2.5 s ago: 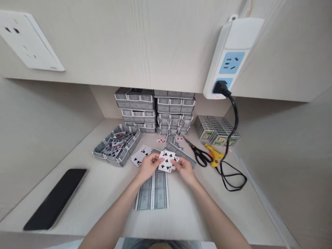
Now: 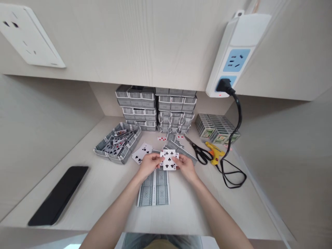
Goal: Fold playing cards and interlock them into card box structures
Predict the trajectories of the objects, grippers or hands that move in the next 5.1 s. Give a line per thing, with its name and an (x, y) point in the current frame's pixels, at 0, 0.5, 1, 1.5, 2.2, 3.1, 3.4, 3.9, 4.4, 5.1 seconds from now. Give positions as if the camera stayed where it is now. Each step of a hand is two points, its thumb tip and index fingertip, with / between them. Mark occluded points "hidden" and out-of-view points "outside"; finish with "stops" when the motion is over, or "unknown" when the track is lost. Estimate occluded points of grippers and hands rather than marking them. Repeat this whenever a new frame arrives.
five of clubs playing card: (170, 160) (170, 161) (170, 161) (170, 160) (171, 162) (169, 164) (170, 165) (168, 168) (169, 166) (166, 166)
left hand: (165, 158)/(164, 161) (166, 159)/(163, 162) (166, 158)/(163, 162) (165, 158)/(164, 162) (169, 160)/(168, 165) (169, 163)/(164, 168) (168, 166)/(166, 169) (169, 167)/(162, 169) (167, 159)/(164, 167) (163, 155)/(161, 165)
right hand: (173, 158)/(172, 158) (173, 159)/(172, 158) (173, 160)/(172, 159) (173, 160)/(173, 159) (173, 161)/(173, 160) (172, 163)/(172, 161) (172, 163)/(172, 161) (170, 165)/(173, 165) (170, 165)/(173, 165) (167, 167)/(168, 166)

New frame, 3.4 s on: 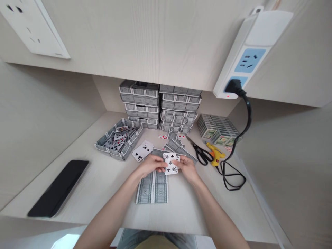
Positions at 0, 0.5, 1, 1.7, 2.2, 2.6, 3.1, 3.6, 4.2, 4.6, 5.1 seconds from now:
five of clubs playing card: (170, 163) (169, 166) (169, 164) (166, 164) (171, 158) (168, 155) (170, 155) (172, 155) (169, 158) (173, 160) (171, 161)
left hand: (169, 164)/(167, 167) (169, 165)/(162, 167) (167, 157)/(164, 165) (164, 153)/(162, 163) (170, 158)/(164, 169) (166, 155)/(162, 166) (167, 158)/(164, 166) (171, 163)/(168, 168) (167, 158)/(164, 166) (171, 166)/(171, 168) (169, 162)/(167, 166)

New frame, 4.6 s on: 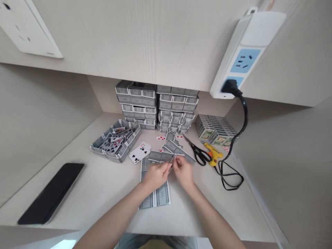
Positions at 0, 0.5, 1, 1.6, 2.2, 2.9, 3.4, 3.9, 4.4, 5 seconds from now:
left hand: (169, 167)/(170, 169) (167, 163)/(165, 167) (168, 165)/(167, 168) (167, 163)/(166, 167) (167, 162)/(166, 168) (168, 159)/(167, 165) (168, 160)/(166, 167) (165, 158)/(165, 166) (164, 158)/(166, 161) (162, 157)/(164, 156)
right hand: (173, 160)/(172, 160) (175, 158)/(172, 156) (175, 158)/(172, 157) (175, 159)/(172, 159) (174, 161)/(172, 163) (178, 155)/(168, 159) (172, 159)/(173, 167) (174, 159)/(170, 157) stops

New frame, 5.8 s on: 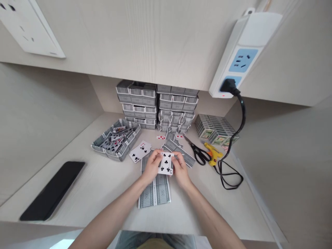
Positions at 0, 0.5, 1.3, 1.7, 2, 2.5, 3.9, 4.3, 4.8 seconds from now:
five of clubs playing card: (166, 163) (166, 164) (166, 171) (167, 175) (166, 171) (165, 172) (166, 161) (167, 155) (166, 159)
black clubs playing card: (172, 163) (171, 165) (171, 169) (173, 173) (172, 172) (171, 173) hidden hidden hidden
left hand: (163, 155)/(164, 155) (161, 157)/(163, 157) (160, 162)/(164, 163) (163, 165)/(166, 168) (164, 163)/(165, 163) (167, 157)/(163, 166) (168, 162)/(164, 163) (163, 153)/(164, 153) (161, 153)/(163, 151)
right hand: (173, 157)/(171, 156) (171, 158)/(171, 159) (175, 161)/(168, 163) (170, 161)/(170, 171) (170, 160)/(172, 170) (168, 163)/(172, 174) (173, 158)/(170, 154) (173, 157)/(174, 158) (169, 158)/(167, 157)

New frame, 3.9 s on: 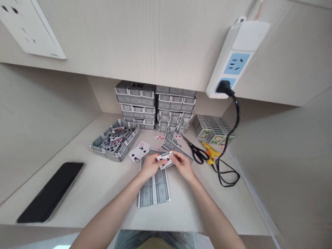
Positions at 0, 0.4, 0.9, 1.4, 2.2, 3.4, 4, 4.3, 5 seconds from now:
five of clubs playing card: (165, 160) (166, 154) (165, 158) (163, 160) (165, 162) (164, 165) (164, 169) (164, 167) (166, 166)
left hand: (168, 161)/(163, 162) (162, 152)/(163, 152) (160, 152)/(162, 150) (160, 156)/(160, 158) (161, 157)/(161, 157) (159, 158)/(162, 158) (161, 160)/(164, 162) (163, 156)/(166, 160) (164, 156)/(168, 157)
right hand: (172, 157)/(169, 154) (172, 156)/(173, 157) (169, 157)/(166, 156) (168, 157)/(166, 159) (170, 157)/(168, 158) (172, 156)/(163, 160) (168, 160)/(161, 169) (169, 159)/(164, 166) (169, 159)/(161, 160)

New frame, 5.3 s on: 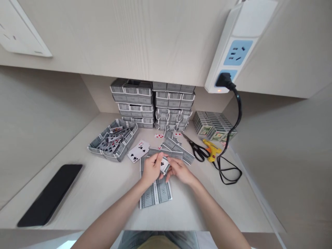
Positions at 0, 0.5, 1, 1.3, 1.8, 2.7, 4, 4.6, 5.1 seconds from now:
five of clubs playing card: (164, 165) (164, 165) (162, 166) (162, 165) (167, 154) (165, 160) (174, 153) (169, 157) (167, 158)
left hand: (163, 155)/(167, 156) (165, 158)/(167, 157) (162, 154)/(163, 160) (161, 152)/(164, 160) (164, 156)/(163, 148) (161, 155)/(166, 151) (166, 160)/(164, 157) (167, 165)/(166, 164) (164, 166)/(165, 166)
right hand: (168, 158)/(162, 164) (167, 158)/(162, 162) (164, 163)/(162, 169) (164, 161)/(163, 168) (168, 157)/(168, 156) (170, 158)/(167, 156) (178, 151)/(173, 148) (172, 155)/(170, 149) (169, 157)/(168, 150)

